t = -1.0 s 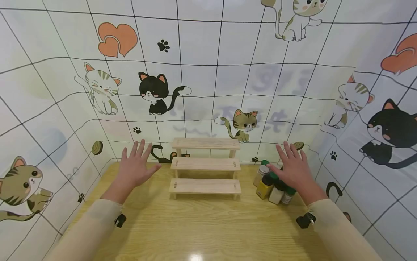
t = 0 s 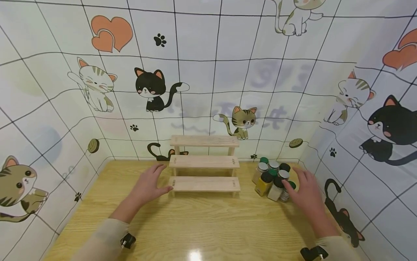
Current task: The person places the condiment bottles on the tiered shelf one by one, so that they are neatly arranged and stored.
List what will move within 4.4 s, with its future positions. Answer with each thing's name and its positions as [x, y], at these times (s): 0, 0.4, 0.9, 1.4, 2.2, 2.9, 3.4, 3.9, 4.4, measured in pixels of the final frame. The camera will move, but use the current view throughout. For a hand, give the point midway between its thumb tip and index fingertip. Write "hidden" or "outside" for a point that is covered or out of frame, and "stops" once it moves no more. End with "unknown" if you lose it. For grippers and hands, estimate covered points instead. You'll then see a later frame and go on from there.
small green-capped spice bottle: [286, 194] [286, 194] [288, 190] [290, 190] [295, 173] [267, 155] [244, 142] [217, 134] [200, 128]
left hand: [172, 177] [175, 182] [177, 184] stops
right hand: [292, 175] [294, 183] [292, 186] [294, 186] [299, 168] [272, 146] [248, 134] [219, 127] [202, 121]

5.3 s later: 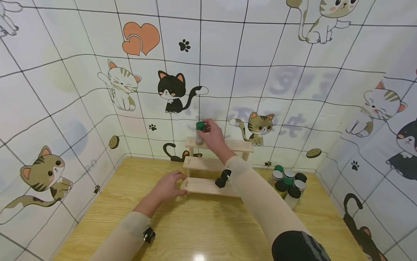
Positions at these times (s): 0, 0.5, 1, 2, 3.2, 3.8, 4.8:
black-capped bottle of white seasoning: [291, 200] [291, 200] [291, 200] [291, 200] [291, 197] [291, 199] [279, 183]
right hand: [201, 126] [201, 126] [214, 130] [276, 169] [294, 192] [294, 192] [281, 174]

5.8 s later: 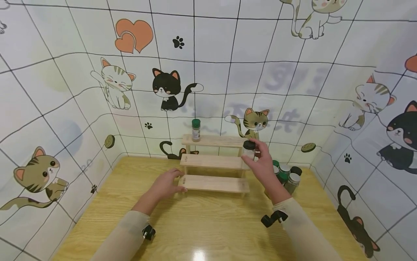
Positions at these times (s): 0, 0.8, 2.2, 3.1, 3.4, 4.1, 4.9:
black-capped bottle of white seasoning: [248, 154] [227, 135] [218, 131] stops
right hand: [249, 147] [228, 129] [219, 124] [242, 139] [255, 149] [281, 169] [279, 179]

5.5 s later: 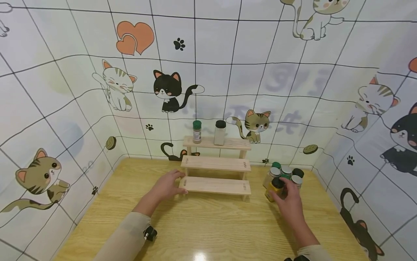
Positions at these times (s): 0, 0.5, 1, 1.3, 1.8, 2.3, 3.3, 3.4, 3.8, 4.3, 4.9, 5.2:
black-capped bottle of yellow spice: [274, 190] [271, 193] [270, 192] [270, 188] [267, 180] [263, 169] [247, 146] [246, 144] [242, 136] stops
right hand: [278, 185] [275, 187] [274, 186] [274, 182] [269, 174] [265, 164] [250, 140] [249, 138] [244, 130] stops

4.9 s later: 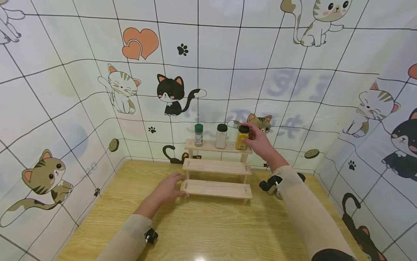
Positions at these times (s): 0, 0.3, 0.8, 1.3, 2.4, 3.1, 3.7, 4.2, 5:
silver-lidded jar of dark spice: [297, 188] [297, 188] [297, 188] [297, 188] [297, 188] [294, 190] [297, 193] [299, 187] [287, 175]
right hand: [245, 131] [246, 130] [255, 136] [268, 150] [297, 174] [297, 185] [299, 188] [300, 183] [287, 169]

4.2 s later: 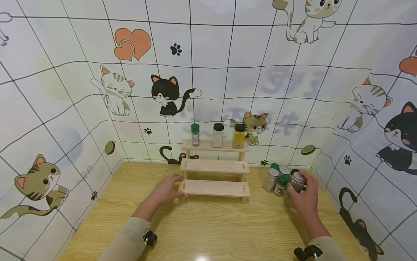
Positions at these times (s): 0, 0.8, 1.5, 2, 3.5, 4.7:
silver-lidded jar of dark spice: [295, 184] [283, 172] [251, 163] [231, 159] [194, 157] [193, 157]
right hand: [297, 179] [284, 166] [252, 156] [231, 153] [194, 150] [198, 152]

